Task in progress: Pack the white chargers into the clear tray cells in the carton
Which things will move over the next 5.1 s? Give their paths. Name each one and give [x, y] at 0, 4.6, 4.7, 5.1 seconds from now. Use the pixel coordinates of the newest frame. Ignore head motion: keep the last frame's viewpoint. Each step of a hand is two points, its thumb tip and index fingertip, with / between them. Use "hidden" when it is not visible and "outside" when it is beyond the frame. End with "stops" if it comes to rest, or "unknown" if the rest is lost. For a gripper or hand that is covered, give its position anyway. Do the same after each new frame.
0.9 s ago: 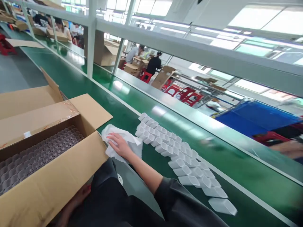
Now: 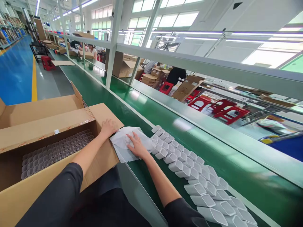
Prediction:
white foam wrapping sheet: [130, 143] [130, 131] stops
right hand: [128, 144]/[126, 134] [95, 129]/[93, 129] [95, 130]/[93, 130] [94, 131]/[93, 132]

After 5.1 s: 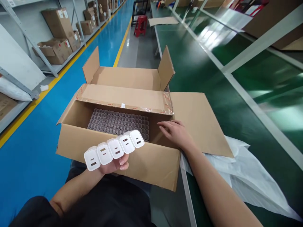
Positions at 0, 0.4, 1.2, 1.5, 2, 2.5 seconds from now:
row of five white chargers: [115, 148] [117, 154] [119, 156] stops
left hand: [111, 146]/[115, 150] [115, 154]/[118, 155] [114, 153]/[119, 159] [117, 150]/[120, 160] [116, 155]/[119, 159] [118, 153]/[120, 157]

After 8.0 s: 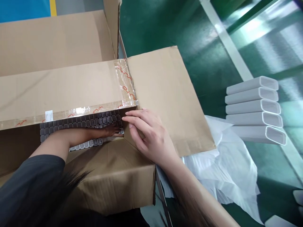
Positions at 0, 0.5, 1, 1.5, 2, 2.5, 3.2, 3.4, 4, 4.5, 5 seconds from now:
row of five white chargers: hidden [95, 131] outside outside outside outside outside outside outside outside outside
right hand: [133, 125]/[122, 121] [132, 124]/[120, 120] [124, 128]/[116, 123] [123, 129]/[115, 124] [122, 130]/[115, 125] [122, 130]/[115, 126] stops

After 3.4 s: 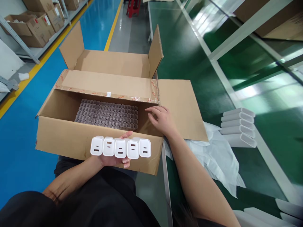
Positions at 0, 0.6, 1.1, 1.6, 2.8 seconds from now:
row of five white chargers: [121, 148] [121, 148] [122, 148] [122, 150] [125, 140]
left hand: [116, 137]/[132, 133] [115, 137]/[131, 134] [117, 138]/[133, 134] [117, 137]/[132, 134] [107, 143]/[130, 131]

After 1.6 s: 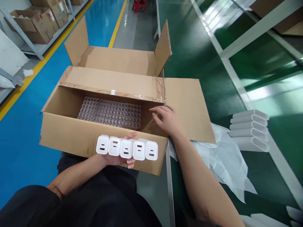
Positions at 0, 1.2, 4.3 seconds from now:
row of five white chargers: [126, 148] [130, 138] hidden
left hand: [122, 136]/[137, 133] [111, 141]/[134, 129] [137, 125]/[139, 123]
right hand: [154, 113]/[149, 112] [154, 112]/[149, 111] [161, 110]/[155, 107]

